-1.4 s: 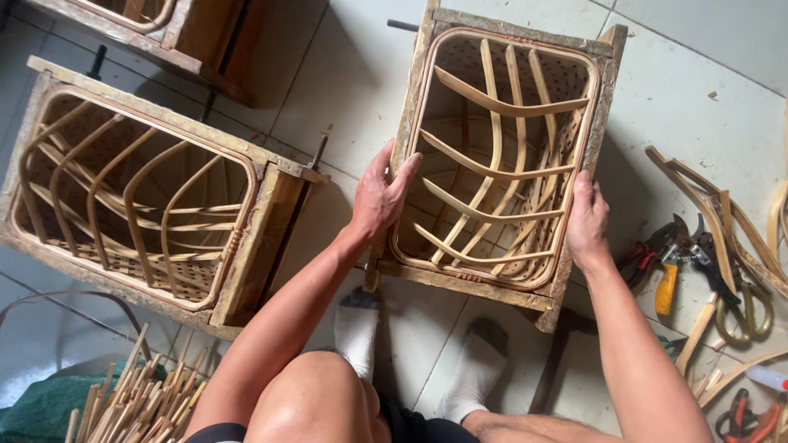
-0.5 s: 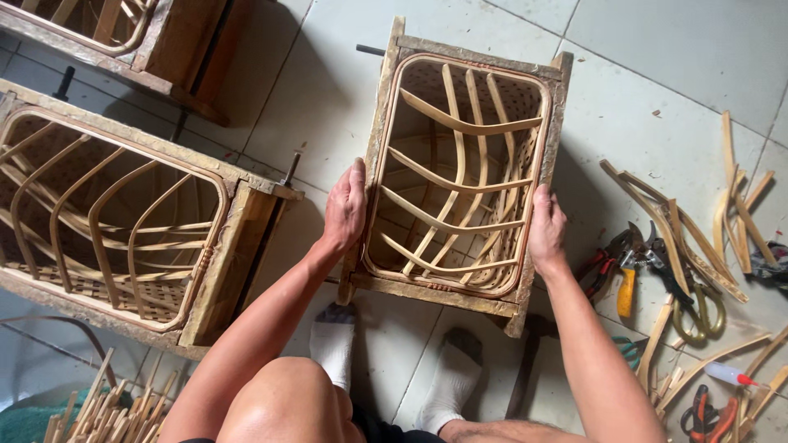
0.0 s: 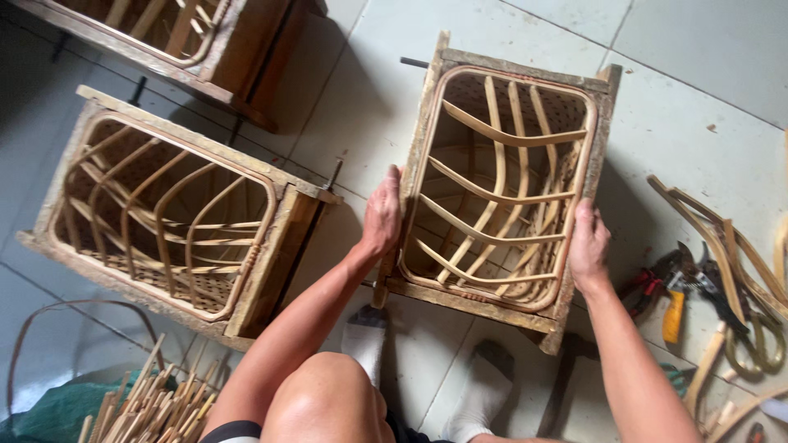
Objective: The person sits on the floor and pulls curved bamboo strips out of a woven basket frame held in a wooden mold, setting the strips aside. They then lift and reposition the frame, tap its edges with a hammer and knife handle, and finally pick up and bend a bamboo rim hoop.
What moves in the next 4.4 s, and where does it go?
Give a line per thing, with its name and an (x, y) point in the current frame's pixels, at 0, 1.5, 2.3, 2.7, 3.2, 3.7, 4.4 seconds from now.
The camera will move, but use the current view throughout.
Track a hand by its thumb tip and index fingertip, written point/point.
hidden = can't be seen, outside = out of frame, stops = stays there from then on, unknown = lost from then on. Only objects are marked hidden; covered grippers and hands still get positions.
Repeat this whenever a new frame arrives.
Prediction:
left hand: (392, 171)/(412, 181) (421, 177)/(415, 147) (385, 168)/(375, 142) (383, 167)/(373, 143) (394, 173)/(380, 147) (422, 185)/(419, 152) (420, 185)/(420, 170)
right hand: (587, 205)/(570, 209) (562, 195)/(578, 169) (559, 205)/(574, 176) (560, 205)/(575, 177) (560, 204)/(577, 177) (554, 202)/(565, 176) (555, 203)/(564, 175)

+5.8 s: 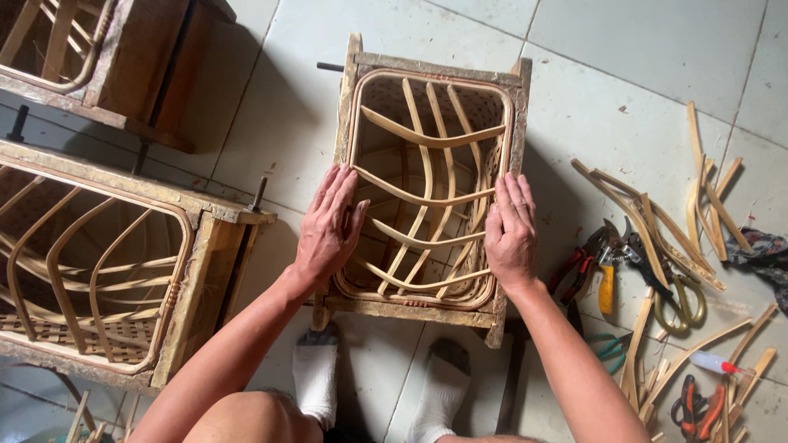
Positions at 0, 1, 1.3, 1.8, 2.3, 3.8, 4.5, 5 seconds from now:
left hand: (363, 204)/(352, 170) (363, 202)/(351, 168) (363, 204)/(351, 170) (363, 204)/(351, 171) (364, 204)/(352, 170) (347, 199)/(326, 166) stops

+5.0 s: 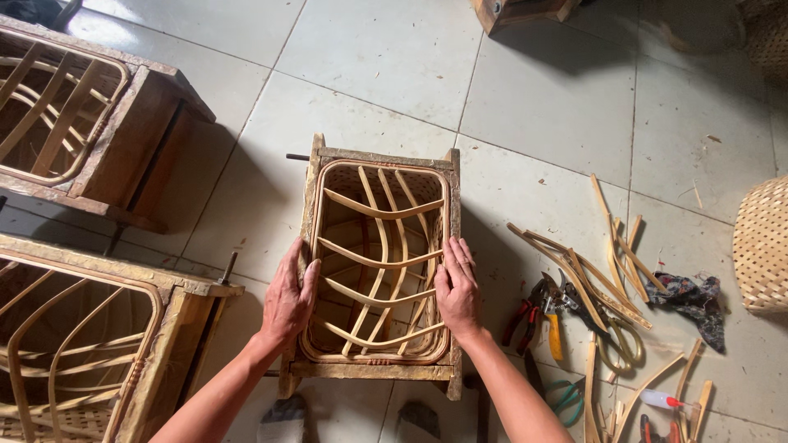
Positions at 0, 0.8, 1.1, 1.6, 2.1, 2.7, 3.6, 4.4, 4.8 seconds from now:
dark metal hammer: (483, 418) (483, 418) (483, 418) (506, 420) (441, 397) (492, 405) (468, 418) stops
bunch of curved pale bamboo strips: (385, 263) (385, 263) (385, 263) (385, 263) (385, 263) (385, 263) (385, 263) (392, 290) (386, 298)
left hand: (314, 265)/(297, 238) (309, 271)/(297, 245) (317, 350)/(307, 314) (316, 396)/(342, 362) (320, 391)/(346, 360) (317, 360)/(303, 322) (332, 324)/(303, 271) (324, 323)/(292, 273) (322, 327)/(289, 276)
right hand: (443, 266)/(447, 243) (437, 286)/(444, 261) (501, 379)/(511, 369) (509, 439)/(513, 439) (464, 430)/(466, 402) (498, 424)/(508, 408) (447, 304)/(449, 286) (339, 288)/(354, 296) (339, 296)/(342, 303)

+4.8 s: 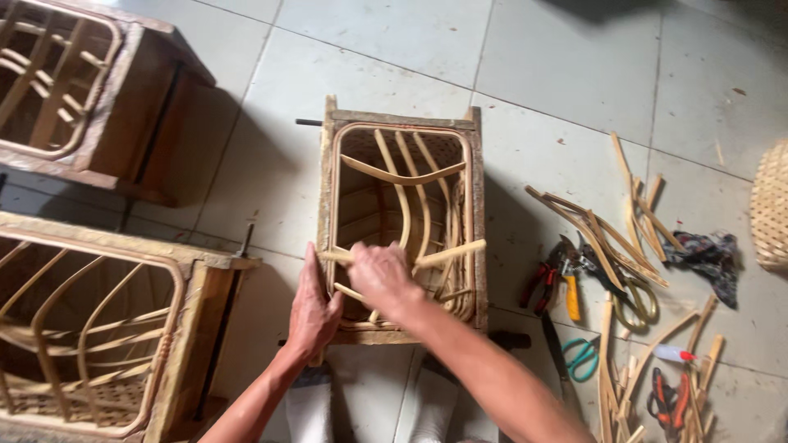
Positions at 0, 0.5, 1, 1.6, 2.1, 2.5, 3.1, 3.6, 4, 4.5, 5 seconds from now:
bunch of curved pale bamboo strips: (404, 261) (408, 285) (449, 232) (417, 177) (485, 200) (480, 188) (490, 217) (490, 214) (492, 230) (464, 222) (460, 220)
left hand: (340, 292)/(304, 243) (340, 289)/(305, 243) (340, 290)/(309, 243) (339, 244)/(303, 203) (341, 241)/(311, 202) (343, 240)/(313, 202) (352, 251)/(320, 206) (354, 246)/(333, 210) (360, 224)/(339, 189) (352, 231)/(334, 203) (361, 228)/(339, 199)
right hand: (355, 262)/(358, 268) (357, 296)/(363, 290) (385, 220)/(403, 216) (380, 183)/(378, 184) (439, 175)/(451, 172) (438, 176)/(450, 176) (452, 193)/(463, 201) (451, 193)/(457, 191) (452, 203)/(449, 196) (431, 207)/(434, 193) (430, 207)/(441, 196)

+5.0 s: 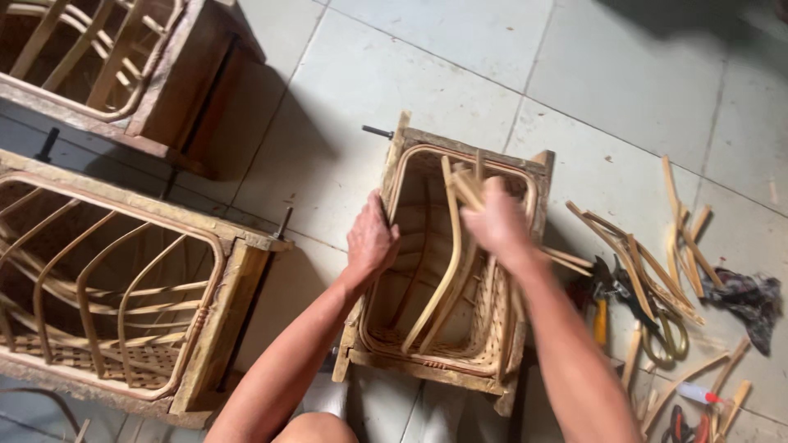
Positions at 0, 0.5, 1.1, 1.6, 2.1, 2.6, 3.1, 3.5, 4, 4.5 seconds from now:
bunch of curved pale bamboo strips: (505, 234) (482, 235) (460, 261) outside (614, 409) stops
pair of long brown bamboo strips: hidden hidden hidden (429, 265) (429, 265) (431, 264) (423, 270) (446, 233) (338, 154) (369, 202)
bunch of short flat bamboo strips: hidden hidden hidden (410, 254) (410, 254) (410, 254) (410, 254) (410, 254) (410, 254) (424, 239)
left hand: (394, 225)/(375, 193) (395, 226)/(377, 189) (375, 231)/(362, 202) (357, 227)/(343, 203) (371, 231)/(357, 207) (384, 235)/(363, 195) (387, 236)/(367, 196) (409, 223)/(373, 182) (375, 232)/(375, 229) (381, 257)/(361, 245)
right hand: (470, 215)/(482, 205) (450, 213)/(465, 200) (437, 236)/(439, 228) (634, 409)/(652, 421) (603, 351)/(626, 328) (455, 234)/(449, 242) (417, 223)/(429, 192) (435, 229)/(436, 210) (425, 202)/(436, 186) (430, 224)/(427, 226)

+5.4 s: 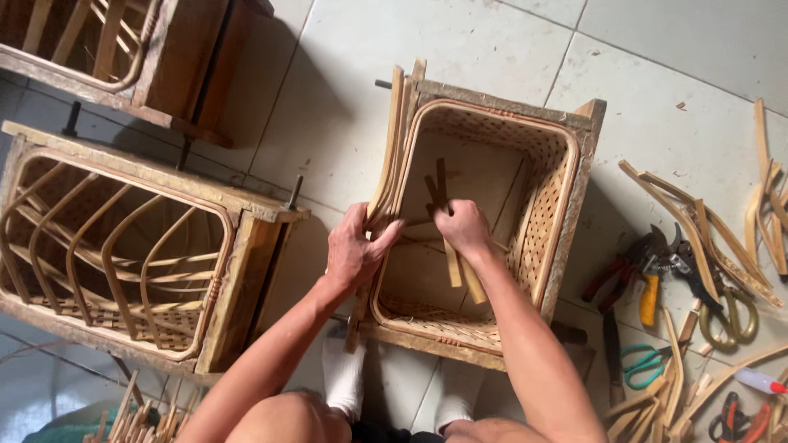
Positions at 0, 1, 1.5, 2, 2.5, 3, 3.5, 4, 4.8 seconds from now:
wooden mold with woven basket frame: (126, 255) (126, 255) (126, 255) (126, 255) (126, 255) (126, 255) (126, 255) (126, 255) (21, 193)
pair of long brown bamboo strips: (393, 160) (393, 155) (397, 157) (390, 162) (389, 160) (392, 164) (377, 124) (373, 189) (373, 189)
bunch of short flat bamboo strips: (453, 234) (438, 240) (433, 247) (448, 249) (415, 213) (441, 199) (474, 212) (473, 198) (377, 152)
left hand: (399, 225)/(378, 213) (398, 222)/(379, 210) (394, 222)/(375, 212) (394, 221)/(375, 212) (396, 223)/(375, 216) (399, 224)/(376, 218) (423, 239)/(434, 240) (265, 294)/(196, 272) (128, 260)/(73, 238)
right hand: (443, 215)/(445, 225) (417, 237)/(426, 216) (405, 248)/(415, 240) (430, 230)/(434, 235) (404, 181)/(397, 186) (434, 176)/(429, 181) (482, 190)/(461, 165) (472, 167)/(471, 145) (409, 114)/(410, 85)

